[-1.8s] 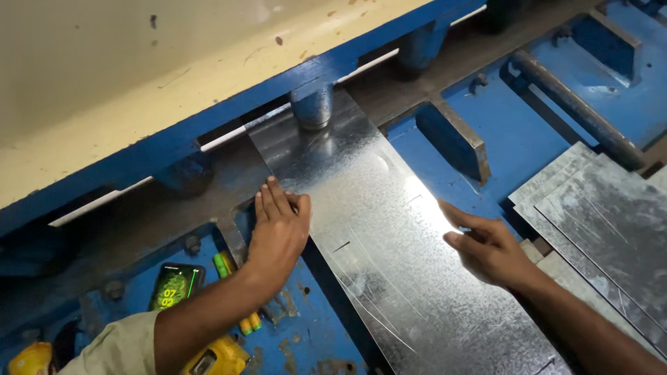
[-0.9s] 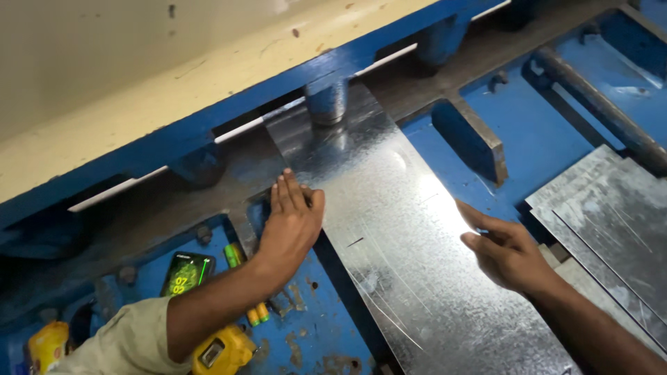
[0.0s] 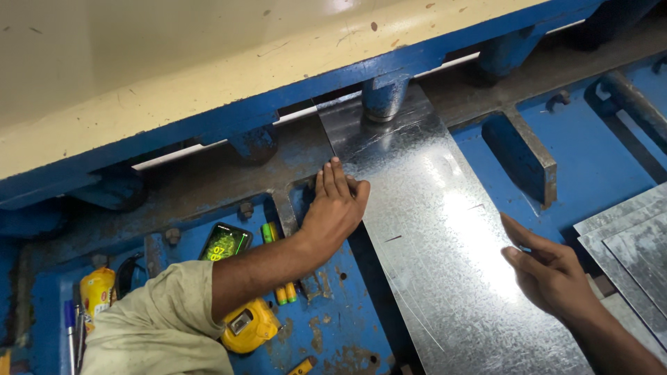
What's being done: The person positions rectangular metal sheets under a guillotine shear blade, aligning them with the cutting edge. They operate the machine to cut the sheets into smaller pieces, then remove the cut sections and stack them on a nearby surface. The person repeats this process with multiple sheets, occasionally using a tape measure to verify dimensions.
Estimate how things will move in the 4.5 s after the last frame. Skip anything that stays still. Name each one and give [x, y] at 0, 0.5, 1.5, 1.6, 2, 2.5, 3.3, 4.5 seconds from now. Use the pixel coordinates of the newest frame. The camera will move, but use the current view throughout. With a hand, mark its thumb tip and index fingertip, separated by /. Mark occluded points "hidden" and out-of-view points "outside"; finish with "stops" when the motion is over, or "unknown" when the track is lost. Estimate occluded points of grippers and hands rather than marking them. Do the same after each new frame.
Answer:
long galvanized metal sheet: [442, 243] [443, 243] [437, 231] [435, 226] [447, 237] [448, 238] [435, 230] [451, 258]
left hand: [345, 188]/[344, 180] [342, 190]/[340, 180] [353, 213]/[355, 183] [351, 212]/[353, 184] [350, 213]/[354, 185] [347, 211]/[355, 185] [350, 224]/[361, 193] [376, 266]/[378, 246]
right hand: [515, 251]/[505, 219] [507, 253]/[499, 220] [509, 251]/[510, 227] [510, 251]/[512, 228] [512, 244]/[511, 219] [512, 245]/[506, 215] [486, 213]/[486, 184] [562, 321]/[552, 282]

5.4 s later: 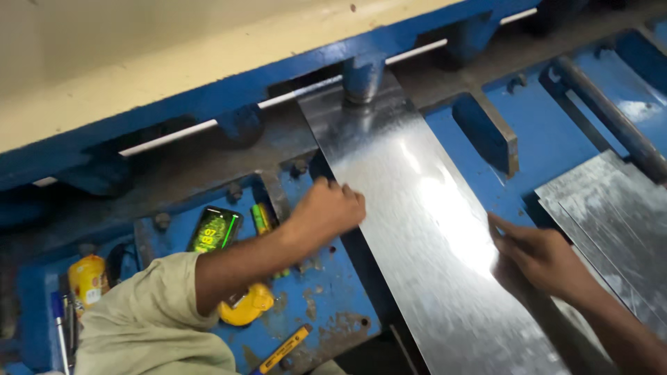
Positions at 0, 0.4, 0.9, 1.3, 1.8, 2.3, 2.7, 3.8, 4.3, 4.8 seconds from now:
long galvanized metal sheet: [425, 234] [412, 219] [411, 218] [405, 221] [411, 219] [408, 222] [409, 221] [407, 211] [414, 219] [411, 218]
left hand: [343, 206]/[343, 200] [311, 160]/[310, 137] [309, 159]/[309, 134] [307, 157]/[308, 132] [307, 156]/[307, 132] [305, 157]/[305, 133] [306, 158]/[306, 133] [312, 163]/[313, 138] [313, 172]/[318, 147] [308, 171]/[313, 146]
right hand: [500, 245]/[494, 220] [481, 232]/[481, 217] [484, 248]/[480, 222] [488, 252]/[482, 222] [483, 253]/[477, 225] [482, 251]/[476, 226] [485, 250]/[479, 229] [486, 251]/[480, 227] [484, 249]/[479, 230] [480, 254]/[472, 231]

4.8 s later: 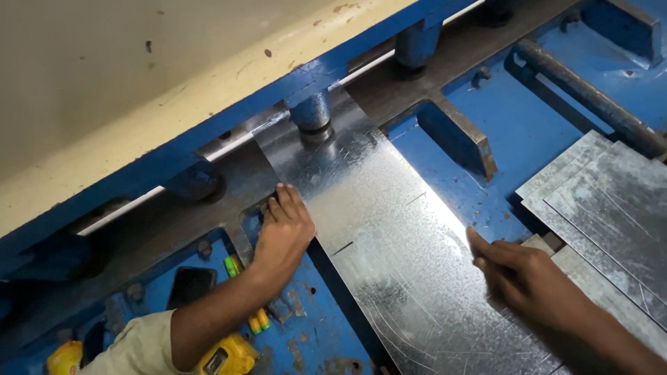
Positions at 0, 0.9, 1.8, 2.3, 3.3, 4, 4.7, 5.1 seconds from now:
right hand: [472, 269]/[462, 243] [446, 206]/[443, 182] [496, 265]/[483, 238] [492, 269]/[479, 241] [495, 271]/[486, 245] [498, 268]/[487, 248] [495, 268]/[482, 240] [494, 267]/[481, 240]

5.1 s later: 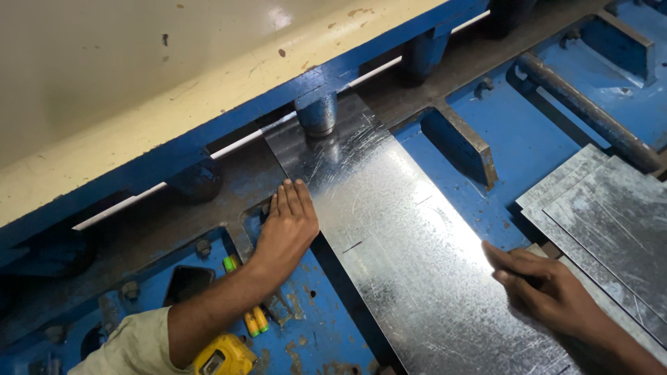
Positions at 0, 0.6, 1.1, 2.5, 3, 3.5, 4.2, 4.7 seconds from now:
long galvanized metal sheet: [404, 245] [402, 239] [407, 240] [404, 243] [404, 242] [405, 252] [406, 246] [406, 194]
left hand: [293, 206]/[296, 180] [297, 206]/[295, 179] [297, 206]/[297, 178] [300, 224]/[303, 199] [298, 224]/[302, 198] [291, 217]/[295, 186] [303, 214]/[301, 185] [335, 219]/[313, 170]
right hand: [495, 276]/[482, 249] [504, 280]/[492, 255] [502, 277]/[492, 252] [494, 274]/[484, 253] [498, 273]/[487, 249] [475, 241]/[464, 208] [477, 213]/[482, 172] [504, 232]/[507, 206]

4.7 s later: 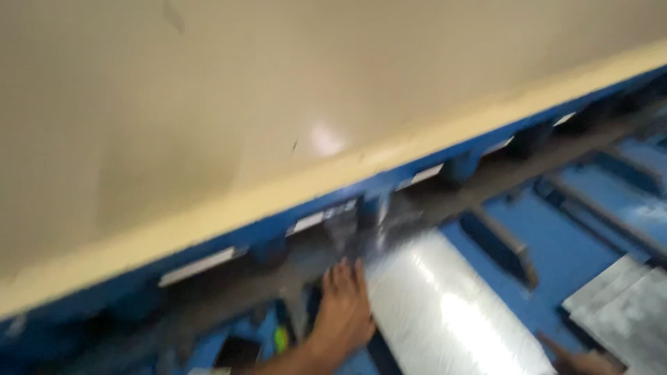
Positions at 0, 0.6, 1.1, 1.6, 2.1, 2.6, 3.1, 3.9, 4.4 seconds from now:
long galvanized metal sheet: [438, 297] [433, 325] [433, 329] [433, 339] [433, 338] [436, 338] [436, 339] [440, 346] [434, 336]
left hand: [369, 313]/[355, 262] [355, 300]/[351, 270] [350, 299]/[346, 270] [345, 300]/[344, 272] [345, 301]/[345, 272] [344, 301]/[344, 273] [341, 301]/[343, 274] [342, 301]/[350, 269] [347, 296]/[351, 266]
right hand: [538, 353]/[538, 324] outside/[538, 357] outside/[537, 359] outside/[521, 358] outside/[530, 365] outside/[524, 362] outside/[526, 359] [500, 348]/[497, 324] [507, 300]/[507, 270]

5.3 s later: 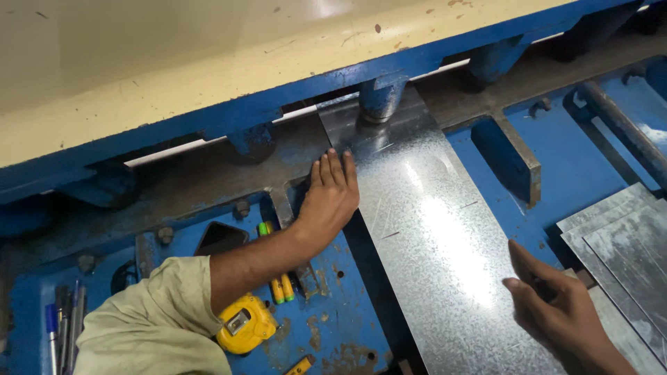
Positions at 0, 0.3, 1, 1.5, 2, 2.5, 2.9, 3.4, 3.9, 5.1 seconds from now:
long galvanized metal sheet: [434, 240] [435, 238] [434, 236] [433, 240] [430, 241] [434, 240] [433, 236] [435, 235] [432, 242] [391, 169]
right hand: [506, 282]/[509, 249] [511, 282]/[516, 251] [508, 283]/[516, 252] [504, 281]/[507, 247] [508, 278]/[504, 240] [508, 284]/[510, 250] [506, 284]/[512, 251] [506, 281]/[511, 249] [505, 282]/[510, 243] [460, 231]/[454, 196]

